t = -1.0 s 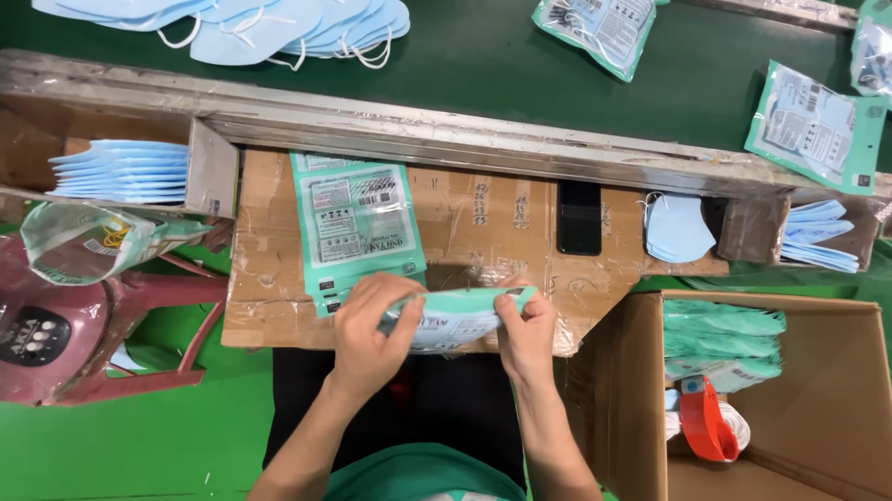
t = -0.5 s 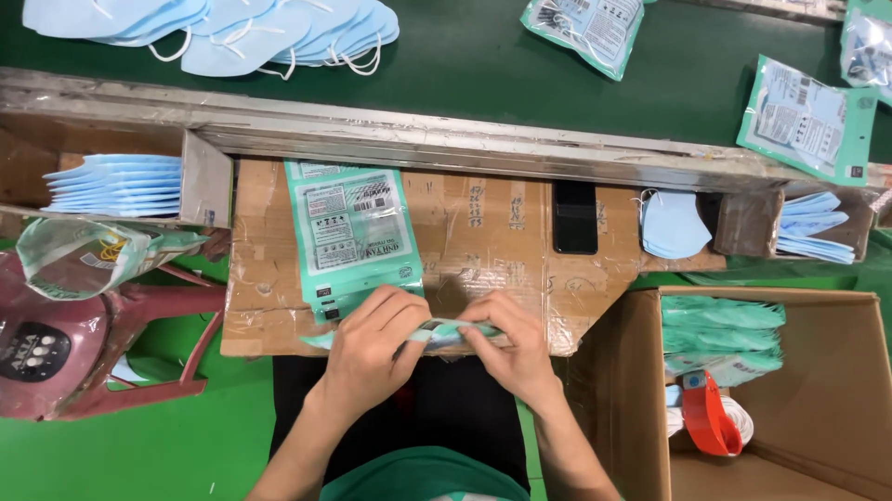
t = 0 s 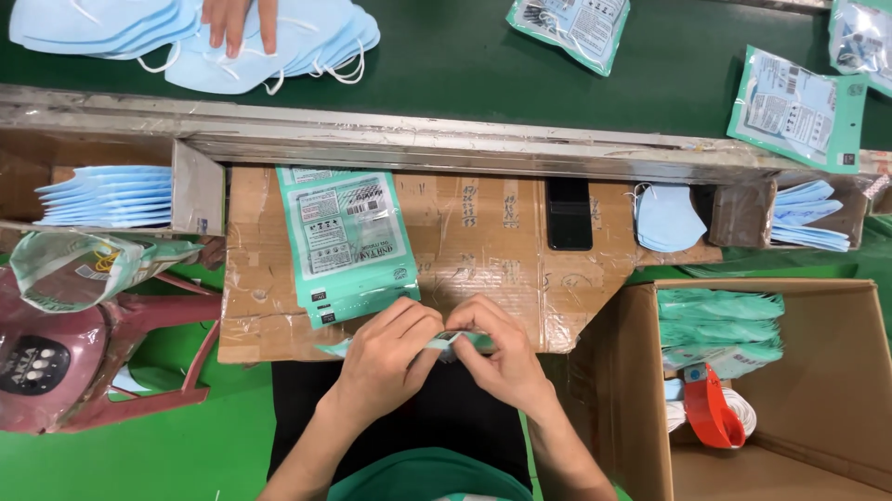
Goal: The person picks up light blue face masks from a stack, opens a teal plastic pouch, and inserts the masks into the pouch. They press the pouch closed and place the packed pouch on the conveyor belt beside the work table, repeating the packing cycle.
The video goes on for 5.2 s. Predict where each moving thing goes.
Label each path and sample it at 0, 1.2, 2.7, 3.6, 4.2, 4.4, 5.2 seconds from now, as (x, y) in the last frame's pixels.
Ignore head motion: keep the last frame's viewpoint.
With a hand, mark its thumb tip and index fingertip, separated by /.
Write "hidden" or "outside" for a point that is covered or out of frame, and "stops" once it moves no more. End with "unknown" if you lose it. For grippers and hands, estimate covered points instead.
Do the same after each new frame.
teal pouch filled with masks: (443, 344) (440, 324) (676, 88) stops
bunch of light blue face masks: hidden hidden hidden (292, 7) (395, 58) (509, 231) (497, 266)
empty teal plastic pouch: (350, 241) (350, 241) (340, 227) (328, 234) stops
stack of empty teal pouches: (347, 244) (347, 244) (337, 230) (330, 231) stops
left hand: (439, 341)/(434, 333) (334, 285)/(342, 298) (311, 250)/(271, 222) (331, 26)/outside (409, 82)/(416, 59) (504, 243)/(519, 225) (487, 294)/(467, 222)
right hand: (455, 336)/(452, 328) (460, 329)/(452, 307) (376, 242)/(395, 197) (438, 234)/(430, 216) (523, 228)/(542, 194) (513, 244)/(538, 198) (479, 288)/(535, 226)

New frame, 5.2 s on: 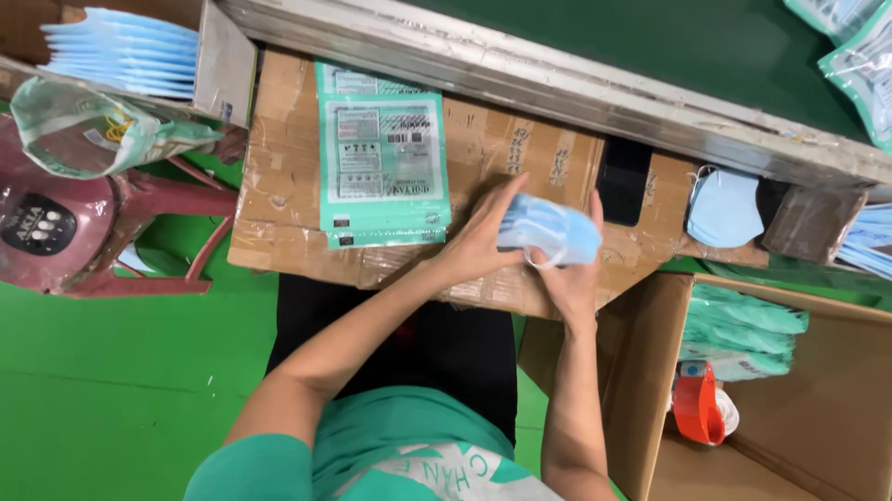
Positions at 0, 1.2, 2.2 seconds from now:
bunch of light blue face masks: (549, 231) (544, 207) (464, 234)
empty teal plastic pouch: (383, 164) (367, 161) (426, 164)
left hand: (529, 258)/(527, 175) (380, 215)/(389, 200) (409, 221)/(387, 194)
right hand: (524, 251)/(603, 196) (565, 212)/(573, 190) (480, 215)/(487, 204)

